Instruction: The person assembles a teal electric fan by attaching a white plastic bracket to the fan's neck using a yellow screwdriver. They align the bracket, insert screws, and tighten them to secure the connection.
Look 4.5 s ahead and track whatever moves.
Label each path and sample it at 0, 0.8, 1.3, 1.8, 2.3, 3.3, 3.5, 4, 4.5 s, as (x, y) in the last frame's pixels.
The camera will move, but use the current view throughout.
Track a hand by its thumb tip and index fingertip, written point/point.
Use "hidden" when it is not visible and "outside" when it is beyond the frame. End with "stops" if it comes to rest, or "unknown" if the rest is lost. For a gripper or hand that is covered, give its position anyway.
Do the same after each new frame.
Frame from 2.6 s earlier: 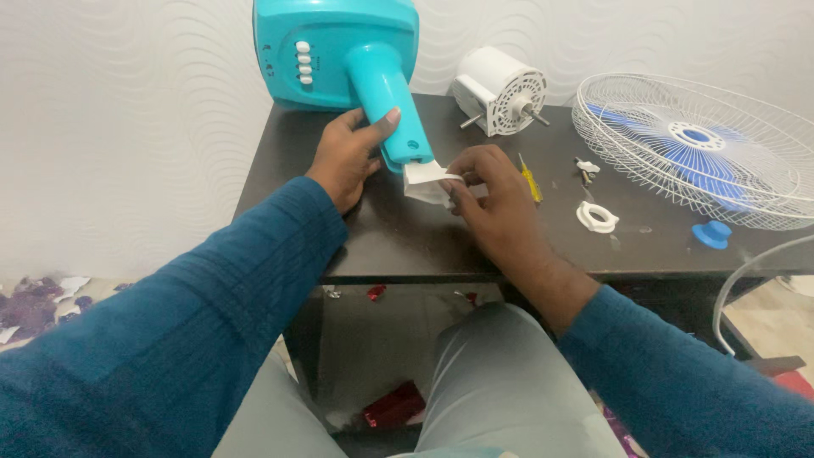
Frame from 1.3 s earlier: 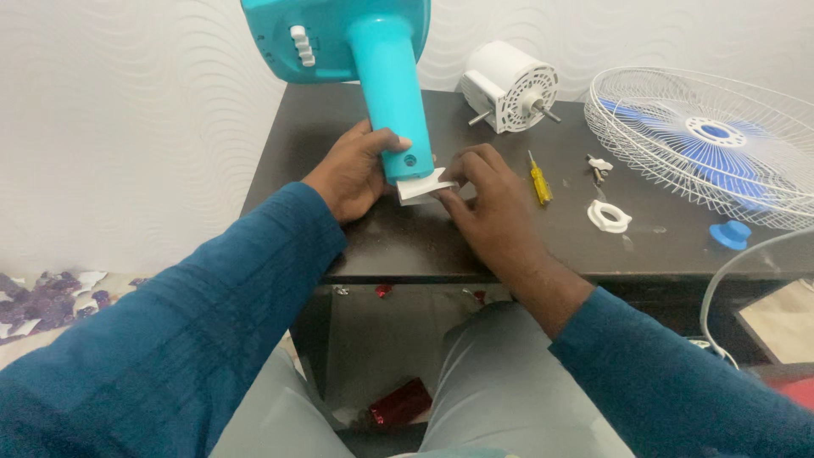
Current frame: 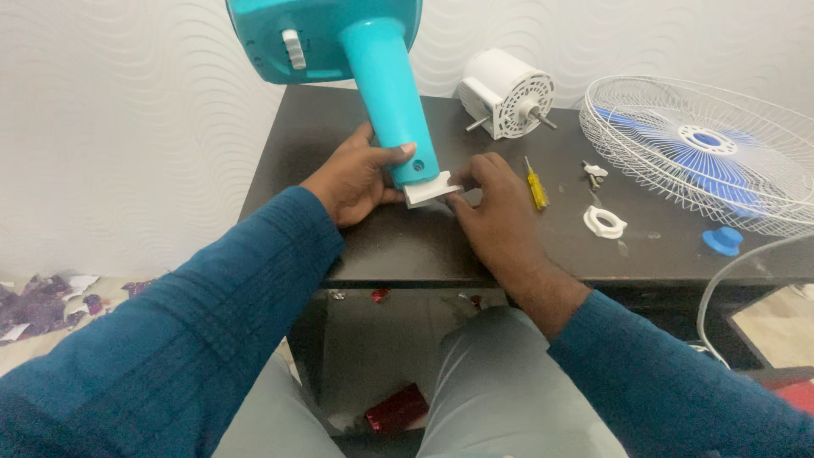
teal fan base with neck: (355, 45) (353, 49) (364, 56) stops
long metal bolt: (595, 196) (595, 196) (595, 196) (595, 196) (595, 196) (595, 196) (588, 189) (590, 193) (433, 168)
left hand: (414, 147)/(386, 118) (411, 144)/(396, 125) (410, 147)/(409, 134) (416, 163)/(406, 133) stops
right hand: (450, 195)/(462, 181) (440, 198)/(453, 167) (437, 199)/(449, 170) (439, 201)/(451, 175) (438, 198)/(451, 173) (597, 187)/(605, 184) (587, 188)/(601, 184) (592, 181)/(607, 180) (452, 161)/(455, 157)

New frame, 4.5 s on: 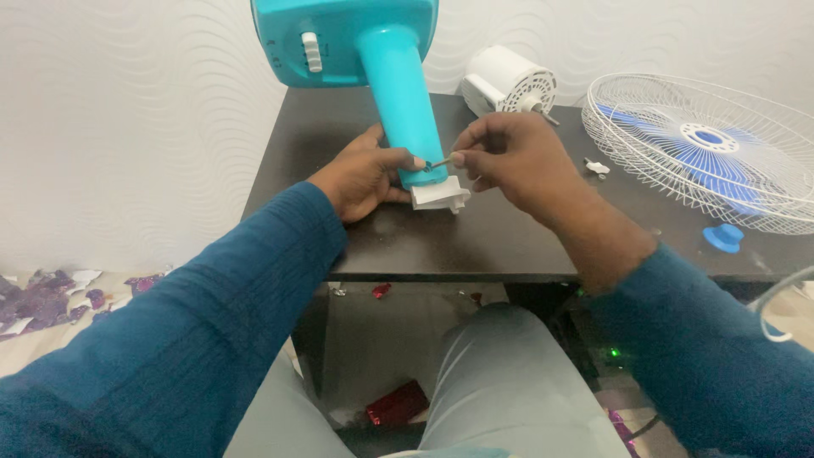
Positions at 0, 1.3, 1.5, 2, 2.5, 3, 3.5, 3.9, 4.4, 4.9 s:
teal fan base with neck: (370, 47) (369, 57) (368, 61) (370, 67) (376, 67) (426, 60) (415, 59) stops
left hand: (418, 161)/(404, 129) (421, 157)/(415, 132) (420, 155)/(412, 136) (420, 152)/(414, 142) (431, 150)/(400, 135) (422, 136)/(407, 114) (412, 151)/(409, 153) (412, 162)/(413, 163) stops
right hand: (457, 157)/(459, 153) (442, 180)/(436, 166) (440, 183)/(432, 168) (426, 190)/(435, 162) (433, 193)/(445, 163) (438, 170)/(443, 161) (440, 184)/(444, 165) (443, 199)/(449, 175) (441, 198)/(443, 172) (441, 198)/(442, 173)

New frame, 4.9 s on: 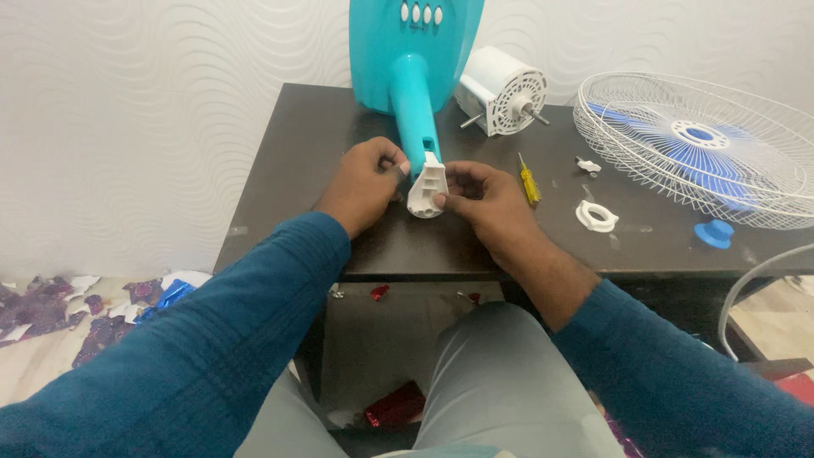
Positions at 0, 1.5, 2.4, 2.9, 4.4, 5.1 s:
small dark metal screw: (593, 176) hidden (460, 174) (453, 180) (415, 151) hidden
left hand: (406, 165)/(404, 167) (410, 165)/(406, 168) (411, 167)/(407, 171) (411, 168)/(407, 174) (412, 147)/(408, 149) (400, 153)/(401, 154)
right hand: (437, 199)/(438, 174) (591, 183)/(590, 175) (466, 168)/(460, 166) (449, 180)/(445, 176) (410, 156)/(417, 143) (451, 183)/(453, 165)

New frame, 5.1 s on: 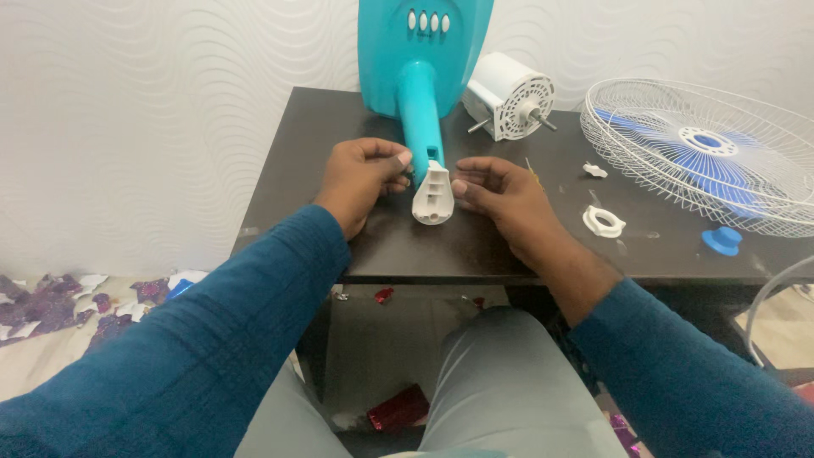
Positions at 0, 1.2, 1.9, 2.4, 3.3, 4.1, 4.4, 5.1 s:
white plastic bracket: (434, 196) (434, 192) (431, 189) (434, 186) (433, 186) (429, 187) (426, 183) (429, 177)
left hand: (407, 155)/(408, 156) (412, 166)/(407, 163) (411, 159)/(407, 161) (412, 164)/(407, 163) (410, 172)/(410, 163) (415, 163)/(423, 177) (410, 148)/(421, 164) (401, 147)/(405, 152)
right hand: (458, 185)/(459, 167) (444, 182)/(446, 178) (440, 175)/(442, 174) (444, 173)/(441, 173) (444, 171)/(442, 171) (434, 188)/(436, 173) (432, 190)/(436, 168) (437, 182)/(439, 161)

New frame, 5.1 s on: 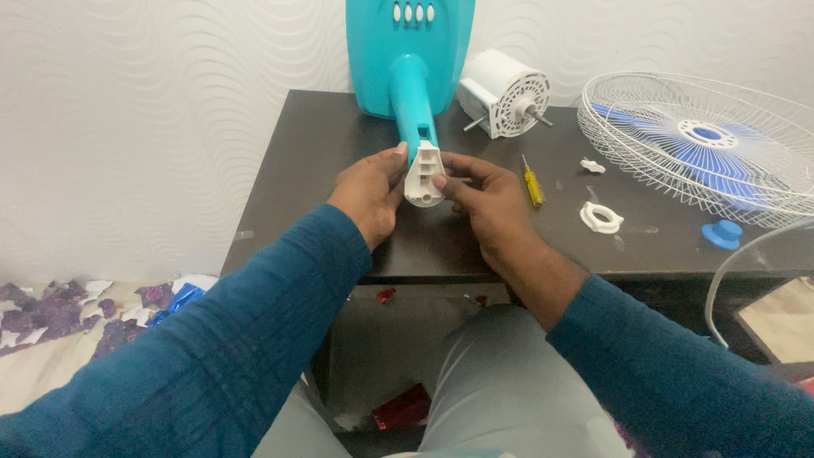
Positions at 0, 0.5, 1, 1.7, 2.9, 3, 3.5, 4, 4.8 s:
yellow screwdriver: (532, 183) (532, 183) (532, 183) (531, 177) (486, 156) stops
left hand: (398, 147)/(403, 152) (402, 138)/(434, 148) (396, 137)/(427, 147) (397, 139)/(431, 145) (395, 141)/(426, 150) (395, 142)/(427, 150) (396, 143)/(428, 154) stops
right hand: (434, 181)/(436, 161) (441, 174)/(440, 151) (440, 172)/(440, 153) (526, 189)/(544, 181) (500, 160)/(494, 149) stops

